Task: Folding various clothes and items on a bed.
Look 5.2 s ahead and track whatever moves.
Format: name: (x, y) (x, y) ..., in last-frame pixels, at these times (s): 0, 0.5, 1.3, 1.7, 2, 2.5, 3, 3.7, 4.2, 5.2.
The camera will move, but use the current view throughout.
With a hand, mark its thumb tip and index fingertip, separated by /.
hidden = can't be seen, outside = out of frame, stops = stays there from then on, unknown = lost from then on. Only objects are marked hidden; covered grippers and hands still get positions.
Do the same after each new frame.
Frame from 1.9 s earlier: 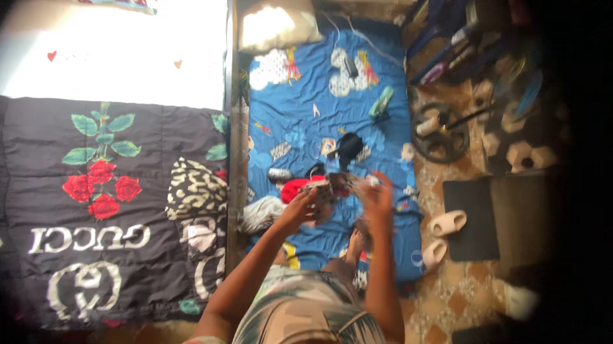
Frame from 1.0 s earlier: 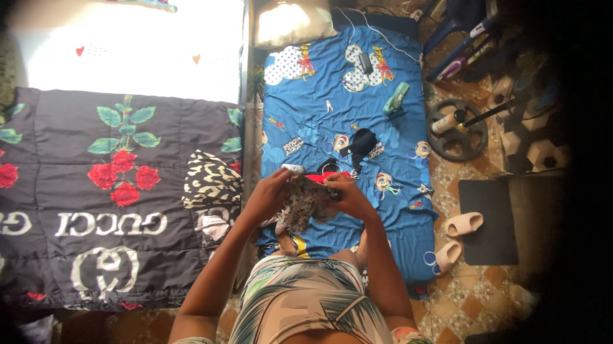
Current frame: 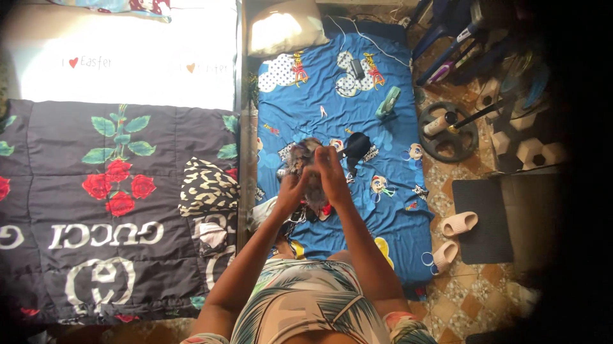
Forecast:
floral patterned garment: (308, 172) (289, 166) (260, 171) (276, 176) (290, 176) (292, 176) (298, 171) (309, 204) (263, 183) (173, 171)
left hand: (306, 176)/(303, 193) (274, 177)/(278, 169) (228, 161)/(245, 167) (238, 167)/(257, 161) (270, 166)/(289, 157) (282, 178)/(289, 161) (292, 211)/(295, 171) (289, 186)/(304, 190) (236, 193)/(234, 194) (175, 180)/(181, 183)
right hand: (321, 155)/(319, 149) (326, 178)/(324, 160) (304, 176)/(295, 175) (338, 132)/(341, 123) (298, 189)/(290, 170) (296, 183)/(292, 169) (313, 174)/(306, 161) (330, 170)/(307, 180) (258, 179)/(259, 171) (175, 182)/(167, 169)

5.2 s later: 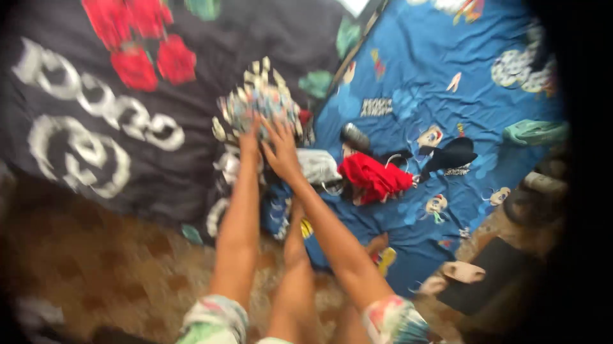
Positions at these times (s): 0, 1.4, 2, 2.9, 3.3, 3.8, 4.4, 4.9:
floral patterned garment: (261, 108) (279, 137) stops
red garment: (374, 178) (373, 183) (404, 220) (466, 258) (531, 331) outside outside (489, 259)
left hand: (256, 117)/(256, 117) (338, 196)/(332, 194) (422, 238)/(419, 230) (412, 285)/(389, 242) outside outside outside outside/(557, 315)
right hand: (264, 143)/(264, 119) (365, 217)/(364, 217) (431, 278)/(425, 268) outside outside outside outside outside

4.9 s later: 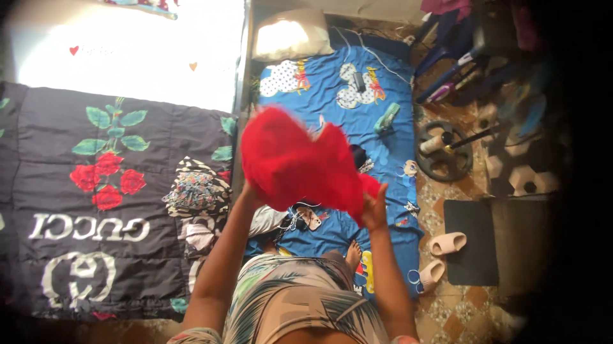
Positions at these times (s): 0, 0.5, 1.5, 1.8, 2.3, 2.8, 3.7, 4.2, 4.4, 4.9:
red garment: (305, 167) (321, 202) (305, 219) (295, 209) (308, 184) (309, 193) (295, 188) (301, 179) (290, 172) (290, 174)
left hand: (250, 152)/(275, 145) (269, 204)/(251, 197) (242, 207)/(248, 218) (270, 204)/(282, 209) (287, 195)/(308, 198) (299, 191)/(300, 189) (283, 196)/(299, 207) (276, 164)/(298, 168) (266, 159)/(288, 159) (250, 150)/(282, 151)
right hand: (386, 184)/(355, 183) (376, 178)/(352, 178) (351, 199)/(342, 200) (309, 198)/(309, 181) (294, 228)/(286, 208) (345, 191)/(342, 190) (285, 224)/(283, 205) (321, 194)/(313, 179) (326, 165)/(309, 161) (322, 155)/(310, 156)

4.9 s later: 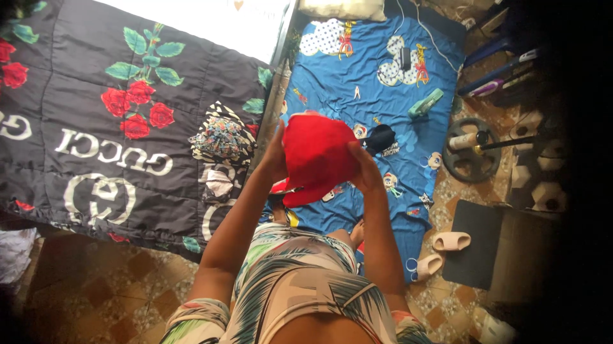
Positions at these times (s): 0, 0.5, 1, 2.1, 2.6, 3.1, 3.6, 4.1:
red garment: (317, 156) (331, 148) (332, 150) (306, 146) (333, 123) (302, 144) (328, 163) (336, 172)
left hand: (282, 122)/(314, 130) (299, 133)/(295, 128) (306, 151)/(303, 117) (268, 125)/(276, 87) (297, 131)/(307, 110) (281, 120)/(283, 114) (319, 188)/(338, 177) (332, 158)/(344, 149)
right hand: (355, 144)/(341, 141) (366, 140)/(388, 117) (366, 143)/(374, 132) (337, 138)/(349, 104) (377, 120)/(394, 101) (342, 138)/(345, 118) (361, 120)/(363, 107) (338, 135)/(328, 118)

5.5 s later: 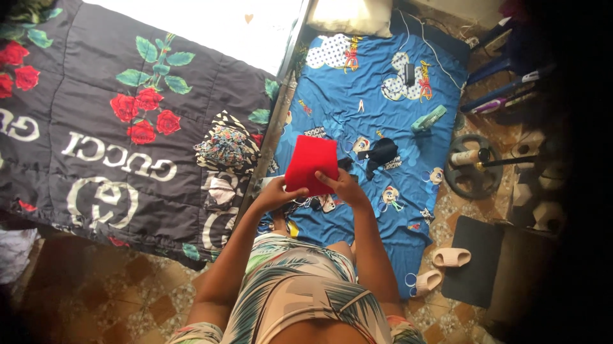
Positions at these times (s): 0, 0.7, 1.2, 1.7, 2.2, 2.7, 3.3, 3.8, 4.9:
red garment: (312, 164) (317, 204) (319, 207) (319, 188) (288, 208) (272, 214) (230, 200) (208, 189) (210, 189)
left hand: (305, 193)/(302, 186) (306, 208)/(313, 202) (306, 210)/(313, 197) (286, 182)/(280, 178) (263, 190)/(284, 197) (265, 214)/(269, 207) (221, 194)/(221, 193) (199, 176)/(184, 169) (280, 181)/(274, 171)
right hand: (319, 174)/(316, 174) (346, 232)/(314, 184) (346, 223)/(329, 217) (334, 181)/(330, 175) (302, 202)/(298, 199) (275, 207)/(275, 195) (231, 190)/(238, 176) (216, 190)/(216, 183) (325, 183)/(324, 176)

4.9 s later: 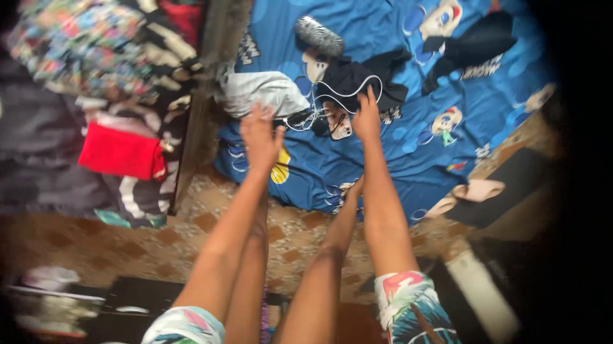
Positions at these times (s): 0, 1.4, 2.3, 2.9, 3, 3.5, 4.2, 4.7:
black garment: (356, 80) (325, 121) (472, 230) (390, 172) (373, 167) (393, 172) (415, 195) (534, 173)
left hand: (283, 128)/(269, 107) (333, 148)/(346, 150) (412, 260)/(421, 245) (419, 233)/(459, 255) (368, 167)/(356, 135) (385, 182)/(352, 184) (365, 233)/(404, 204) outside
right hand: (360, 111)/(359, 95) (353, 160)/(338, 154) outside/(576, 341) outside/(461, 335) (467, 341)/(469, 309) (537, 283)/(548, 252) outside/(506, 309) outside

